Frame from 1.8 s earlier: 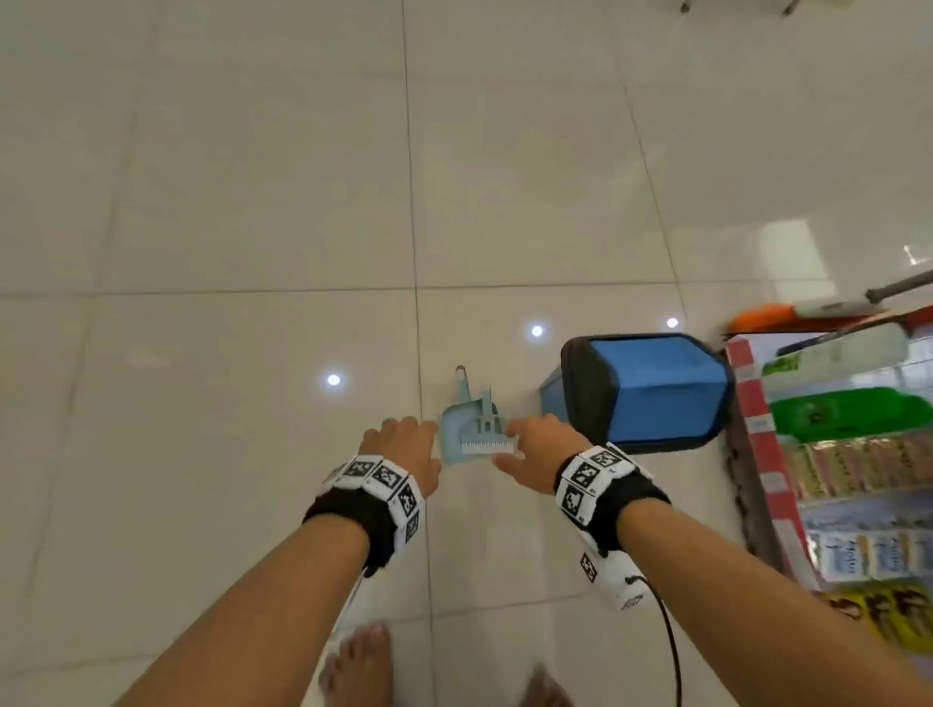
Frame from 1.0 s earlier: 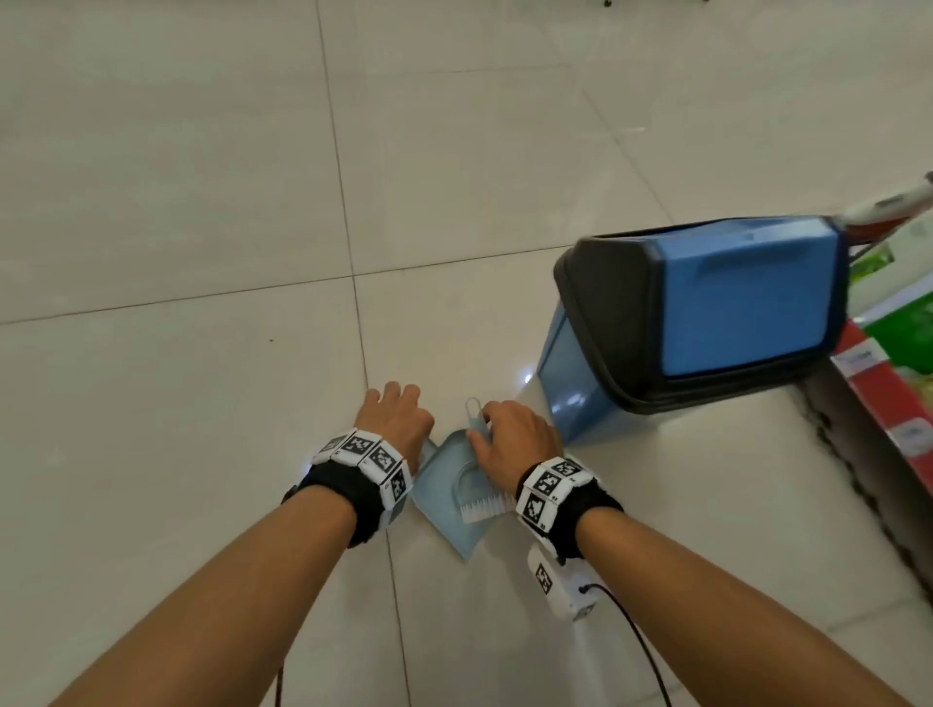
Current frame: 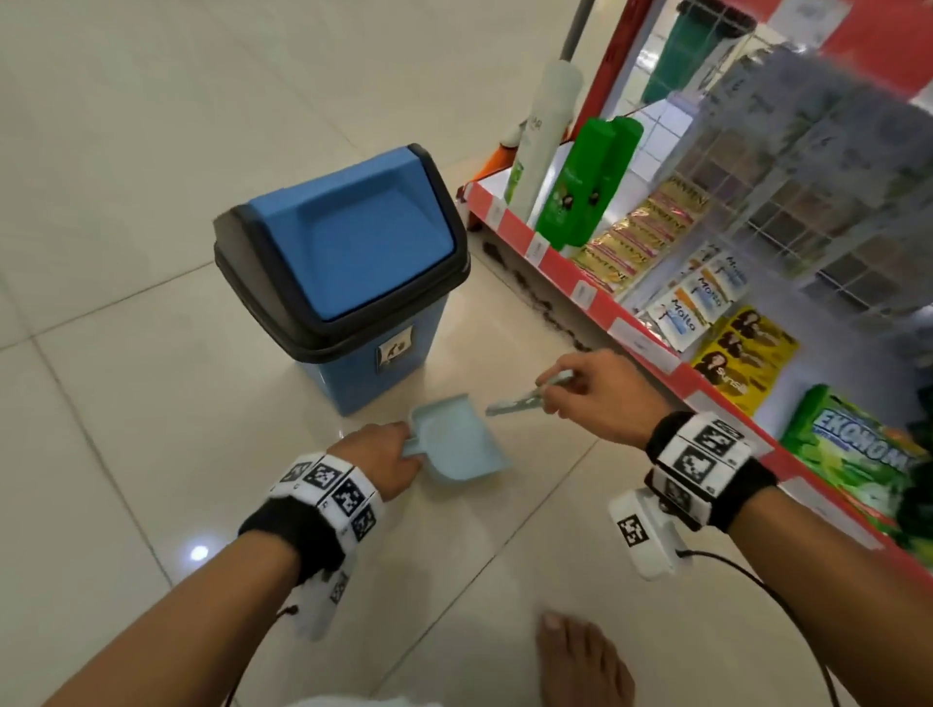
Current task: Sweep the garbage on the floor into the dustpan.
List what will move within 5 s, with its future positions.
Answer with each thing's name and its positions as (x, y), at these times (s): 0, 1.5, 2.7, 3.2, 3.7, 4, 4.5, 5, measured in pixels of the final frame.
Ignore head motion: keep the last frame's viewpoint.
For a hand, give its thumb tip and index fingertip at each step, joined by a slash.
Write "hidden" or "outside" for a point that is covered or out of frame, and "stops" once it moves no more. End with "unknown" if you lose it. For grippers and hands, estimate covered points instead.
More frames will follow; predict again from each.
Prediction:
light blue dustpan: (453, 440) (466, 364) (474, 389) (478, 388) (486, 393) (489, 396) (486, 398) (488, 404)
small light blue hand brush: (525, 399) (480, 261) (465, 251) (487, 275) (519, 296) (468, 258) (534, 326) (526, 325)
left hand: (420, 454)/(410, 443) (475, 356)/(468, 351) (476, 385)/(472, 379) (480, 384)/(474, 377) (484, 392)/(480, 383) (491, 389)/(487, 384) (480, 397)/(479, 390) (483, 403)/(480, 396)
right hand: (546, 391)/(538, 391) (499, 272)/(498, 263) (498, 248)/(495, 257) (518, 269)/(515, 281) (535, 304)/(535, 318) (502, 255)/(502, 262) (557, 299)/(557, 309) (560, 324)/(548, 323)

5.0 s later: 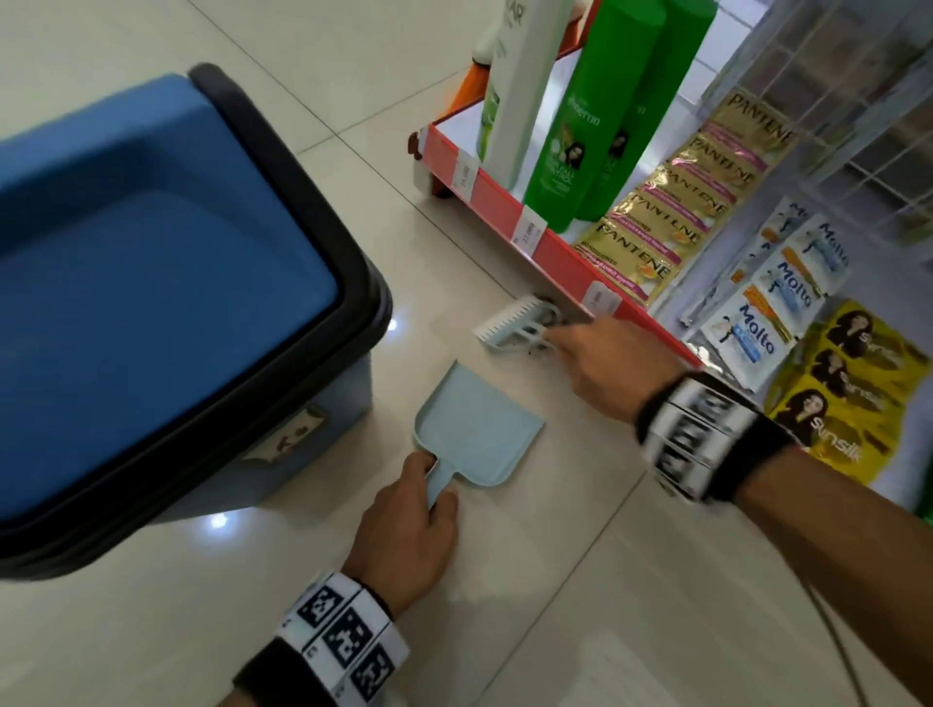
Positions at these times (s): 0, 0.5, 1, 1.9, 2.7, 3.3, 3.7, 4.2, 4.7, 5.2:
light blue dustpan: (475, 429) (478, 415) (478, 411) (463, 382) (469, 385) (476, 401) (467, 412) (480, 423) (466, 434) (473, 445)
small light blue hand brush: (522, 327) (481, 262) (555, 334) (436, 232) (436, 220) (528, 318) (472, 271) (498, 293) (573, 372) (562, 328)
left hand: (451, 481)/(448, 466) (459, 468)/(453, 448) (453, 465)/(453, 449) (449, 432)/(448, 415) (453, 437)/(451, 422) (455, 455)/(458, 442) (449, 464)/(449, 445) (461, 474)/(456, 457) (451, 492)/(441, 472) (462, 501)/(446, 480)
right hand: (566, 347)/(547, 342) (503, 281)/(503, 285) (581, 354)/(585, 358) (473, 233)/(468, 242) (474, 222)/(468, 232) (554, 318)/(557, 326) (509, 279)/(503, 288) (537, 301)/(526, 302) (612, 368)/(594, 365) (584, 358)/(589, 365)

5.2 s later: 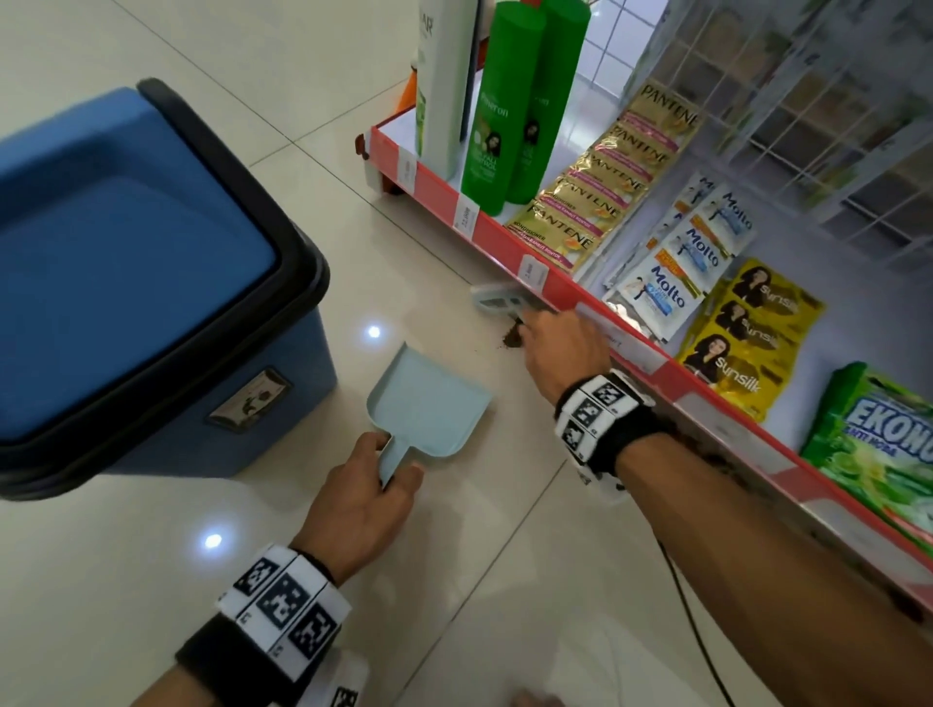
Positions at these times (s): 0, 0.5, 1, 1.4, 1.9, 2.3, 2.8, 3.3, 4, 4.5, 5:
light blue dustpan: (424, 405) (458, 410) (472, 419) (468, 431) (469, 427) (459, 437) (458, 444) (468, 456) (470, 468) (507, 452) (509, 448)
small light blue hand brush: (503, 300) (501, 309) (548, 361) (527, 347) (539, 336) (483, 318) (572, 397) (503, 362) (539, 371) (582, 360) (601, 388)
left hand: (416, 454)/(403, 438) (444, 462)/(431, 444) (459, 472)/(444, 457) (455, 484)/(439, 463) (457, 480)/(438, 461) (447, 489)/(430, 472) (446, 499)/(431, 478) (451, 500)/(434, 488) (451, 509)/(434, 497) (489, 492)/(469, 477) (492, 491)/(472, 473)
right hand: (523, 325)/(530, 332) (528, 325)/(525, 323) (586, 366)/(579, 360) (549, 351)/(554, 364) (568, 340)/(570, 349) (513, 323)/(510, 319) (614, 395)/(600, 389) (542, 370)/(530, 362) (578, 393)/(567, 379) (610, 385)/(606, 372) (630, 402)/(629, 424)

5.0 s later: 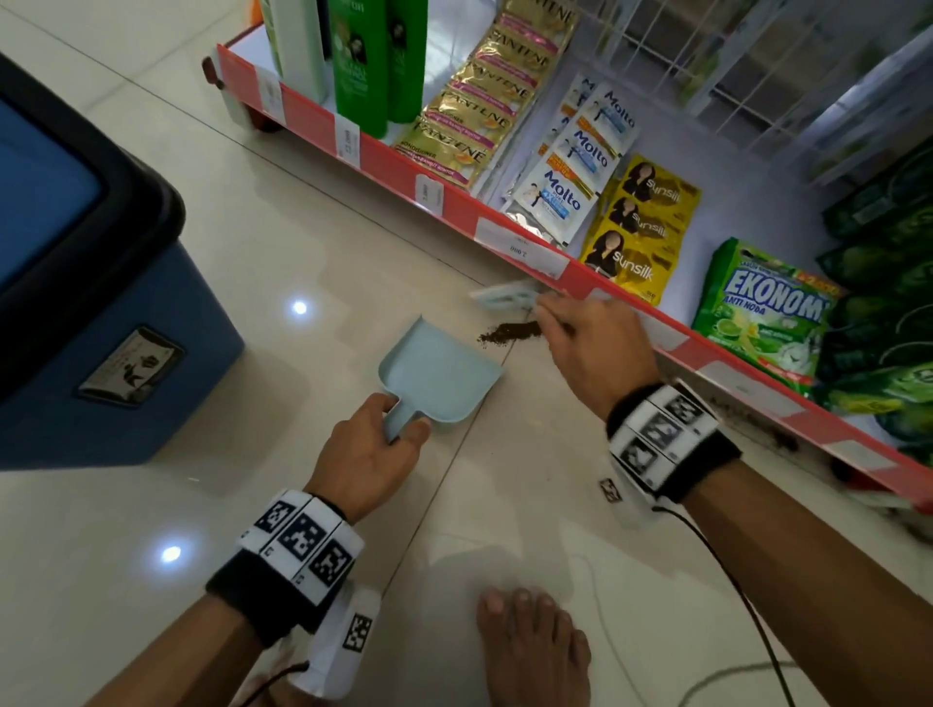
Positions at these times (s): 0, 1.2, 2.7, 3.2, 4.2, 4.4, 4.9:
light blue dustpan: (436, 373) (417, 378) (389, 438) (436, 427) (487, 400) (509, 405) (510, 408)
small light blue hand brush: (512, 297) (505, 312) (488, 359) (513, 338) (607, 362) (610, 335) (631, 352)
left hand: (424, 416)/(404, 406) (403, 419)/(386, 413) (365, 480)/(350, 499) (414, 467)/(391, 481) (464, 437)/(444, 440) (484, 440)/(463, 441) (487, 442)/(463, 441)
right hand: (540, 304)/(543, 328) (535, 313)/(541, 329) (535, 359)/(517, 351) (552, 339)/(532, 325) (626, 376)/(621, 380) (631, 360)/(632, 348) (653, 380)/(651, 368)

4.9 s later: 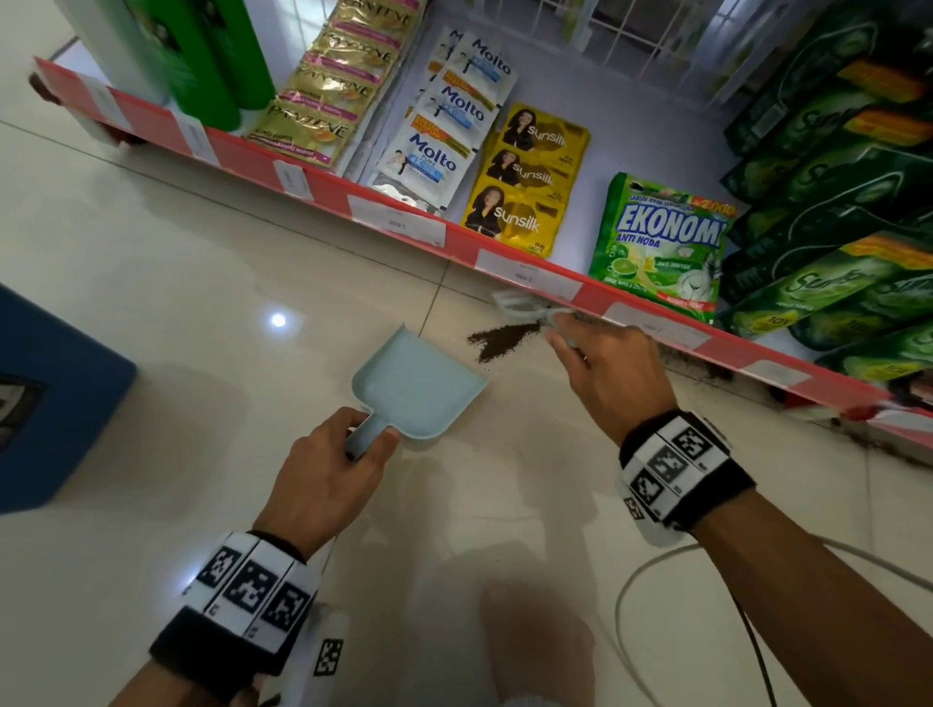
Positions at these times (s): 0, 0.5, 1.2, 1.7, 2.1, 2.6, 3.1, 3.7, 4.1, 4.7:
light blue dustpan: (415, 386) (477, 394) (526, 411) (574, 407) (572, 413) (536, 421) (530, 421) (510, 419) stops
small light blue hand brush: (528, 309) (580, 328) (653, 353) (715, 382) (688, 381) (747, 396) (717, 394) (628, 374) (707, 383) (722, 387)
left hand: (392, 425)/(374, 428) (451, 429)/(434, 432) (497, 444)/(479, 445) (539, 442)/(528, 436) (542, 451)/(525, 444) (512, 460)/(494, 458) (506, 461)/(489, 460) (486, 460)/(473, 459) stops
right hand: (551, 333)/(553, 321) (595, 350)/(600, 343) (669, 382)/(660, 367) (727, 405)/(716, 385) (689, 408)/(690, 406) (758, 417)/(756, 410) (724, 407)/(729, 413) (645, 390)/(650, 407) (714, 395)/(718, 397) (734, 409)/(732, 397)

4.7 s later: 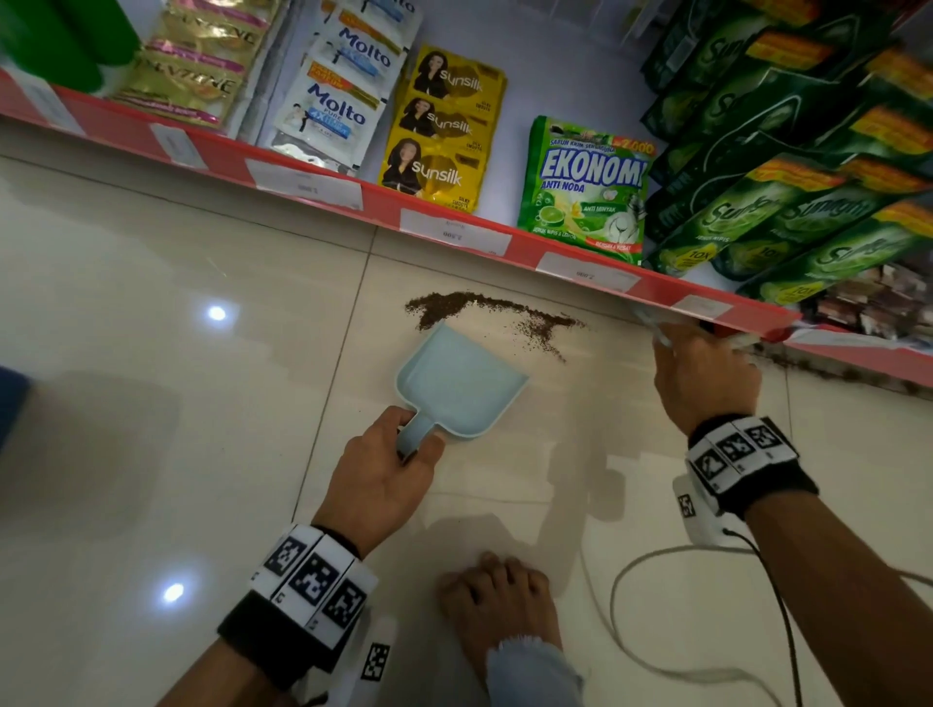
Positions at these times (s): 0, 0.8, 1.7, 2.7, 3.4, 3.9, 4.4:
light blue dustpan: (456, 383) (484, 377) (419, 370) (356, 374) (314, 373) (330, 389) (335, 390)
small light blue hand brush: (655, 327) (658, 331) (552, 295) (413, 249) (211, 216) (411, 294) (396, 289)
left hand: (436, 428)/(424, 427) (451, 422)/(444, 413) (397, 416)/(383, 416) (337, 425)/(327, 426) (299, 425)/(290, 425) (312, 440)/(302, 439) (317, 440)/(308, 442)
right hand: (667, 346)/(665, 335) (662, 371)/(661, 365) (569, 321)/(566, 307) (449, 297)/(428, 248) (256, 227)/(242, 217) (469, 282)/(432, 286) (457, 282)/(414, 278)

